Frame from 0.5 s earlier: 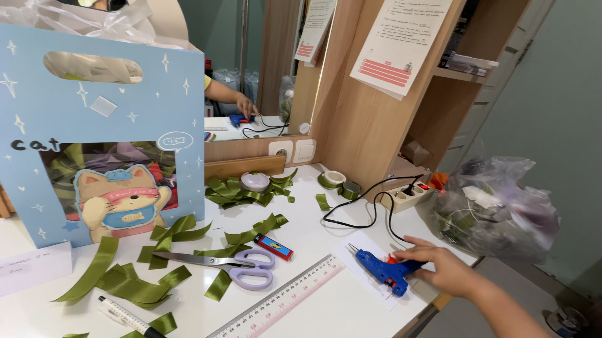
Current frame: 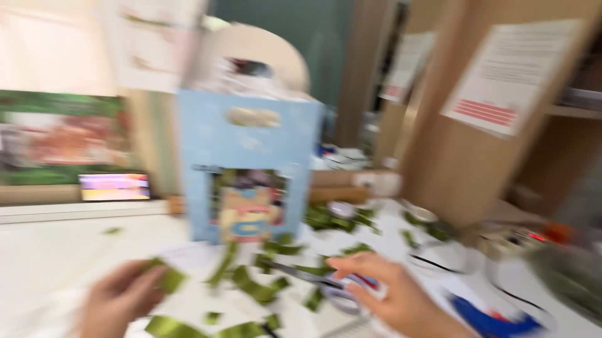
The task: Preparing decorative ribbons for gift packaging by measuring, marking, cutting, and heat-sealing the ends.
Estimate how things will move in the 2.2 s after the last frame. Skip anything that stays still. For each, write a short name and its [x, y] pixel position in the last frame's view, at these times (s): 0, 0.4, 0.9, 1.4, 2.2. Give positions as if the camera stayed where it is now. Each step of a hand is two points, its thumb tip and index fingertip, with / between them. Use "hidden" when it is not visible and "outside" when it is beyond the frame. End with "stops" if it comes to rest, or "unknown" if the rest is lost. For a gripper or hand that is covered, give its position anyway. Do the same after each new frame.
short green satin ribbon piece: [167, 276] [131, 275] [161, 290] [153, 290] [145, 306]
left hand: [156, 273]/[160, 267] [135, 274]/[132, 272] [155, 295]/[153, 298] [150, 293]/[151, 300] [134, 309]/[140, 315]
right hand: [348, 284]/[332, 266] [149, 284]/[155, 273] [169, 280]/[177, 257] [156, 291]/[159, 279] [158, 303]/[149, 298]

